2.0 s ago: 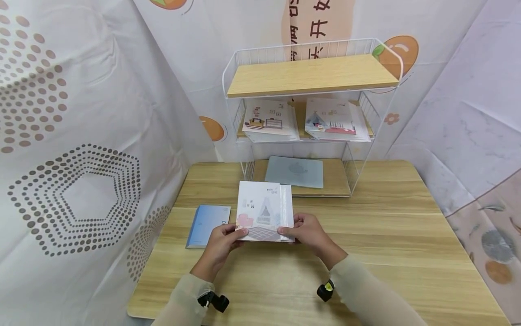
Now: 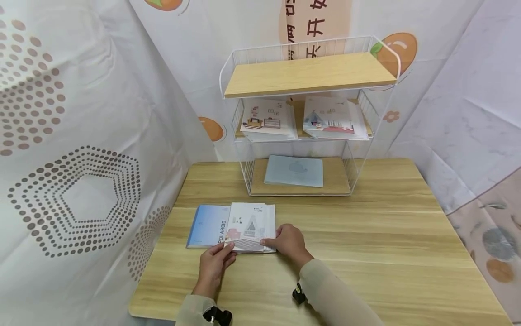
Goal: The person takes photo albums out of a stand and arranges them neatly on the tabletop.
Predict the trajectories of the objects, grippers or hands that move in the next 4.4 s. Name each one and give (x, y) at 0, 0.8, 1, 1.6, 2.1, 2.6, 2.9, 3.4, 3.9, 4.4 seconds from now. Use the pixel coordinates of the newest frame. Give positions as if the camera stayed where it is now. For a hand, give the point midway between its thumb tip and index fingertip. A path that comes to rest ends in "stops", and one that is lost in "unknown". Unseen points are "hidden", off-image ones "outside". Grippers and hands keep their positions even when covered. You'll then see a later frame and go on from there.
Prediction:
left hand: (229, 245) (223, 247) (223, 247) (224, 247) (224, 247) (223, 248) (219, 244) (219, 224) (221, 211) (226, 195)
right hand: (268, 245) (267, 244) (267, 244) (267, 244) (267, 244) (267, 243) (268, 241) (274, 225) (277, 216) (279, 204)

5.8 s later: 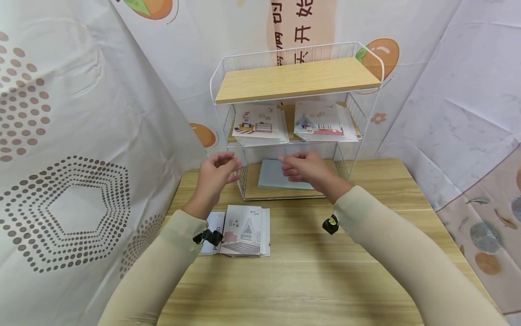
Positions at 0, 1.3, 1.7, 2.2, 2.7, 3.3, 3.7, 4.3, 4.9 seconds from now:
left hand: (234, 157) (235, 134) (236, 133) (236, 133) (235, 137) (237, 144) (237, 145) (240, 141) (242, 144)
right hand: (281, 160) (278, 143) (277, 140) (277, 142) (277, 146) (280, 153) (281, 155) (283, 142) (281, 146)

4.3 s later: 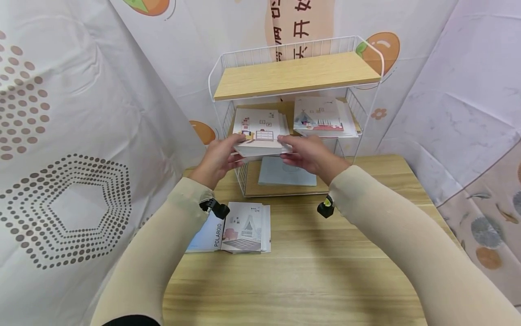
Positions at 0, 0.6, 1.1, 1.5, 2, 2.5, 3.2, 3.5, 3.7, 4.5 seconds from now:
white album stack with yellow armchair illustration: (261, 131) (261, 132) (262, 136) (263, 141) (263, 147) (265, 157) (270, 171) (271, 178) (272, 183) (280, 204)
left hand: (239, 138) (241, 141) (240, 147) (241, 154) (242, 162) (246, 172) (249, 187) (250, 196) (251, 200) (260, 219)
right hand: (282, 138) (280, 143) (279, 149) (281, 156) (283, 163) (286, 171) (293, 186) (293, 194) (294, 198) (300, 218)

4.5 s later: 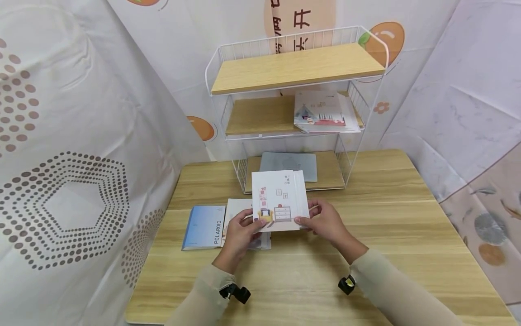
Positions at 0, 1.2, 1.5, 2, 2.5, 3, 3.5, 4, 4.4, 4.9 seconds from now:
white album stack with yellow armchair illustration: (280, 201) (283, 219) (284, 220) (284, 221) (285, 224) (286, 224) stops
left hand: (260, 217) (264, 235) (264, 235) (264, 236) (265, 238) (265, 237) (265, 239) (262, 234) (264, 230) (268, 220)
right hand: (300, 215) (302, 233) (302, 236) (302, 236) (304, 239) (305, 239) (306, 240) (306, 238) (308, 233) (312, 221)

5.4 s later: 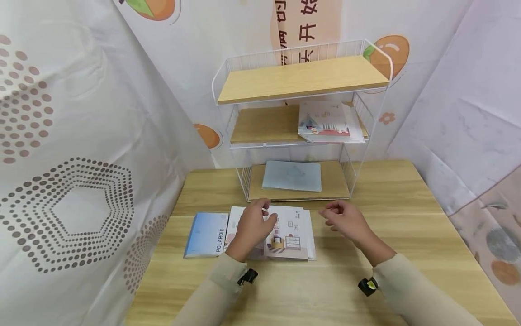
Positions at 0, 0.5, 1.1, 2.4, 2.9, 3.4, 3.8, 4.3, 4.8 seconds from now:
left hand: (272, 208) (281, 189) (292, 169) (301, 129) (302, 125) (302, 124) (306, 128) (307, 135) (310, 137)
right hand: (322, 210) (337, 183) (346, 163) (360, 135) (359, 133) (359, 134) (362, 138) (362, 145) (357, 140)

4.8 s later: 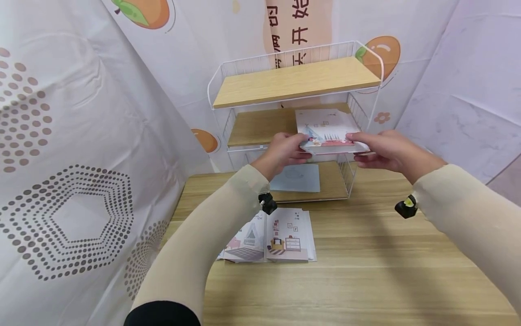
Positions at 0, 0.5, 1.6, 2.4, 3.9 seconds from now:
white album stack with blue and pink illustration: (330, 131) (330, 133) (331, 146) (332, 163) (333, 198)
left hand: (305, 138) (308, 138) (308, 157) (308, 175) (311, 210)
right hand: (352, 140) (350, 142) (355, 158) (357, 176) (356, 214)

